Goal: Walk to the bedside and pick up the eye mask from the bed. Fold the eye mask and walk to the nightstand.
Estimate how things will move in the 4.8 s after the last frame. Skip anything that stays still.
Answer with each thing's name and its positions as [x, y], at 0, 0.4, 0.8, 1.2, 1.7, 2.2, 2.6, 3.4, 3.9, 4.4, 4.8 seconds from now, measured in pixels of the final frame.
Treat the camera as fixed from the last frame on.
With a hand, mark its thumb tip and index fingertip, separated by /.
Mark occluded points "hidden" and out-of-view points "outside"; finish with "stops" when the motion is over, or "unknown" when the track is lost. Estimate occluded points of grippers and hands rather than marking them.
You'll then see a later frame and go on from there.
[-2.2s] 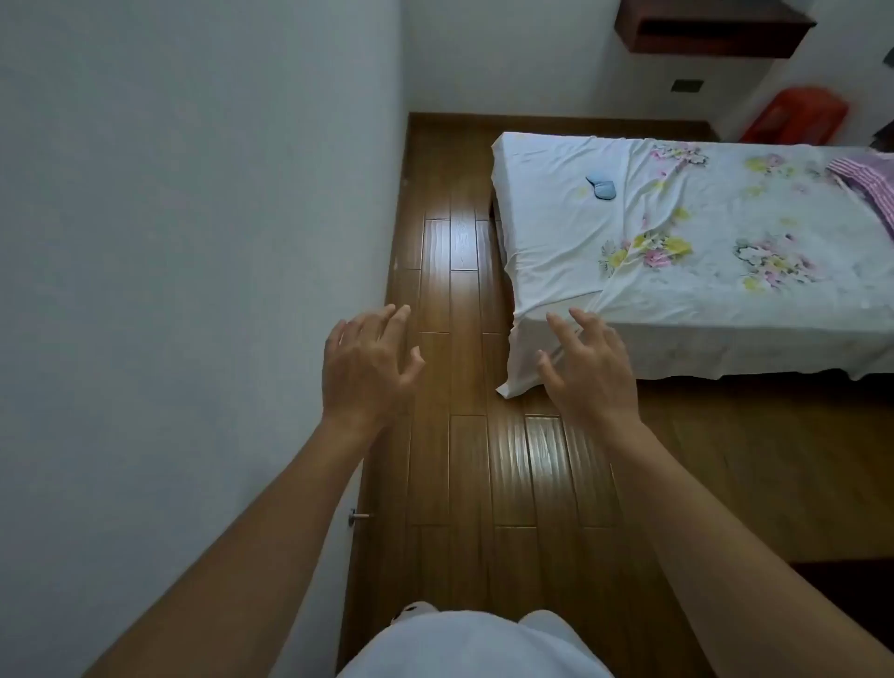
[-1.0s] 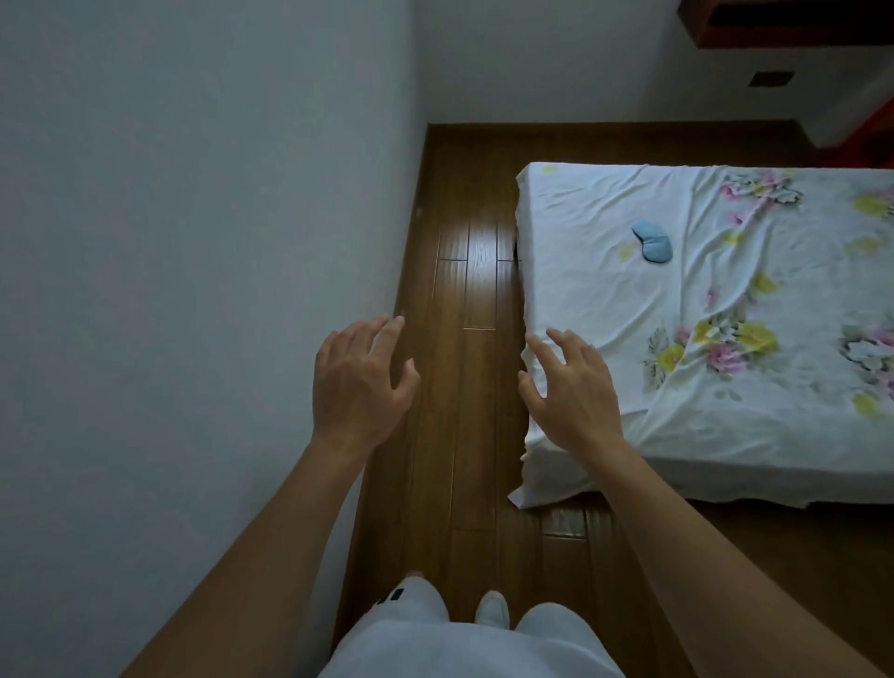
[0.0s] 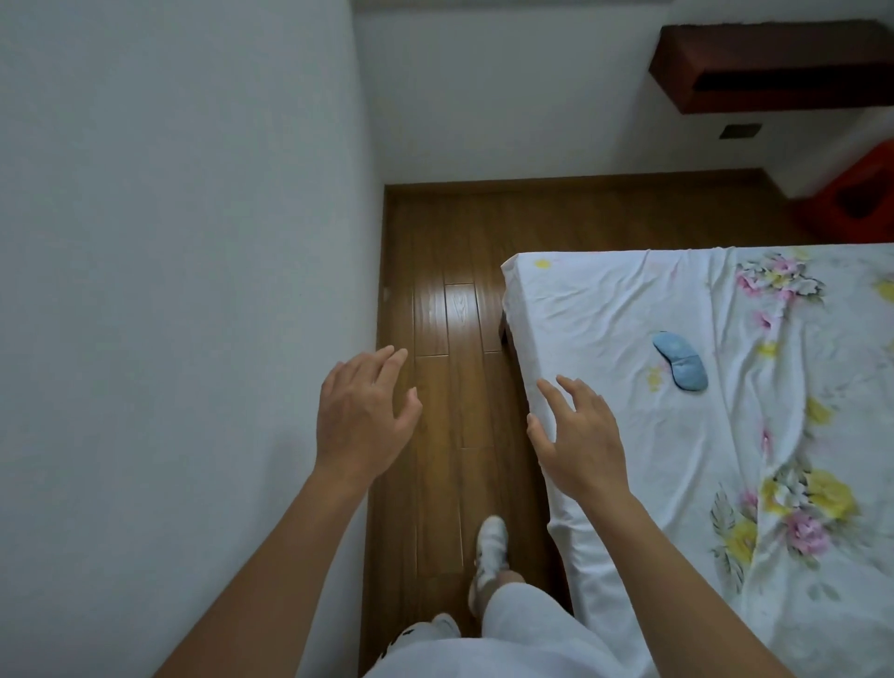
light blue eye mask: [682, 361] [682, 361] [682, 361] [682, 361] [682, 361] [682, 361] [682, 361] [694, 352] [767, 251] [801, 182] [784, 174]
left hand: [412, 392]/[398, 357] [453, 276]/[446, 252] [531, 206]/[533, 188] [600, 194]/[609, 180] [653, 205]/[672, 201] [649, 291]/[674, 293] [652, 349]/[672, 354] [674, 341]/[674, 334] [764, 246]/[765, 256] [791, 191]/[793, 200] [797, 158]/[805, 182]
right hand: [533, 418]/[544, 384] [538, 304]/[549, 283] [600, 241]/[613, 227] [647, 243]/[667, 237] [692, 267]/[720, 270] [692, 339]/[715, 344] [670, 370]/[700, 374] [701, 363]/[703, 361] [794, 242]/[795, 252] [829, 170]/[836, 144] [806, 189]/[797, 161]

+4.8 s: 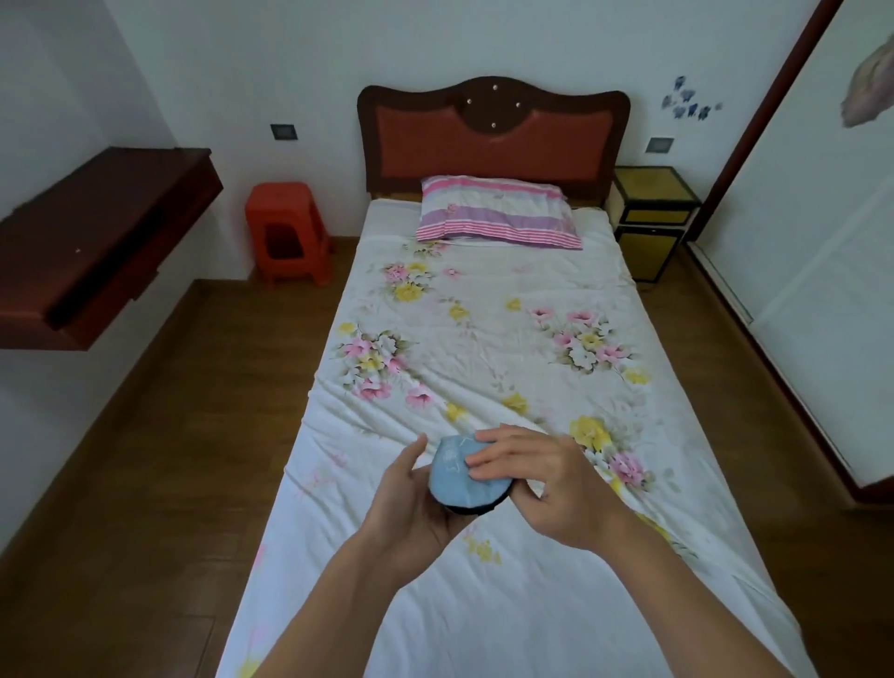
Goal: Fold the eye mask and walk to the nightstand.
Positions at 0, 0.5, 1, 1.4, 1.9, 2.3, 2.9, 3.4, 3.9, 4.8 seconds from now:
light blue eye mask: [467, 475] [475, 472] [515, 511] [557, 552] outside outside hidden outside outside outside
left hand: [441, 444]/[485, 456] [479, 475]/[478, 456] [524, 514]/[518, 499] [564, 560]/[560, 540] outside outside unknown
right hand: [513, 472]/[473, 468] [535, 447]/[524, 438] [575, 523]/[555, 511] [608, 590]/[592, 570] outside outside unknown

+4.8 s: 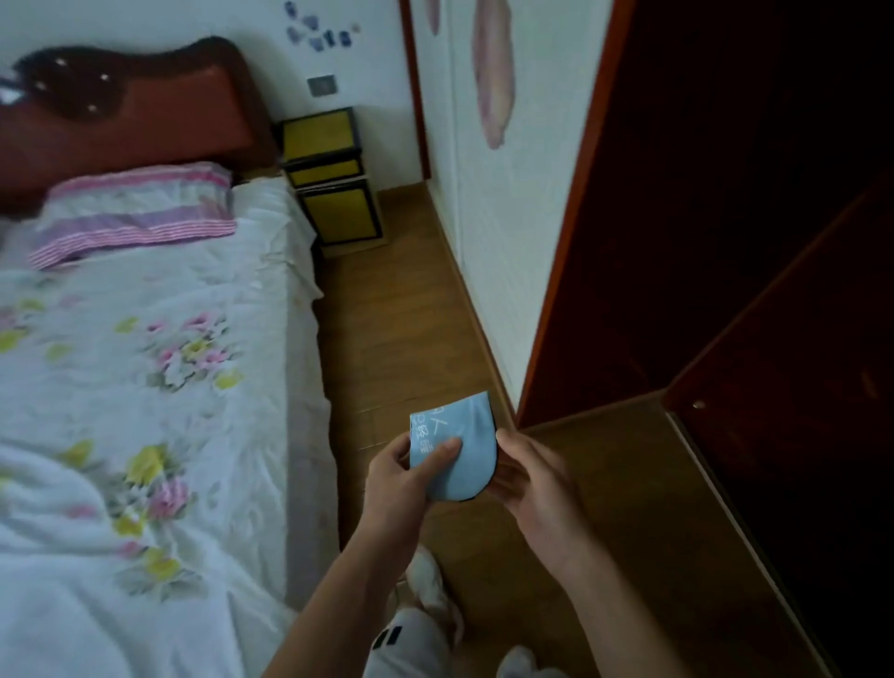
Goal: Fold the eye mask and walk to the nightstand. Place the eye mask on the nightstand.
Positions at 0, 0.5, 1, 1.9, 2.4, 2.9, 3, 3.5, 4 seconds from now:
light blue eye mask: [454, 446] [322, 288] [290, 192] [296, 78] [256, 33] [264, 26] [266, 21] [277, 4] [277, 54]
left hand: [458, 447]/[447, 435] [322, 282]/[325, 292] [291, 184]/[293, 199] [297, 75]/[296, 88] [255, 28]/[260, 42] [262, 21]/[266, 34] [265, 16]/[268, 30] [274, 1]/[276, 10] [273, 55]/[275, 62]
right hand: [493, 437]/[476, 433] [344, 275]/[333, 281] [311, 183]/[303, 190] [311, 67]/[305, 77] [282, 27]/[286, 46] [287, 22]/[288, 35] [287, 11]/[290, 29] [297, 7]/[296, 12] [293, 54]/[299, 56]

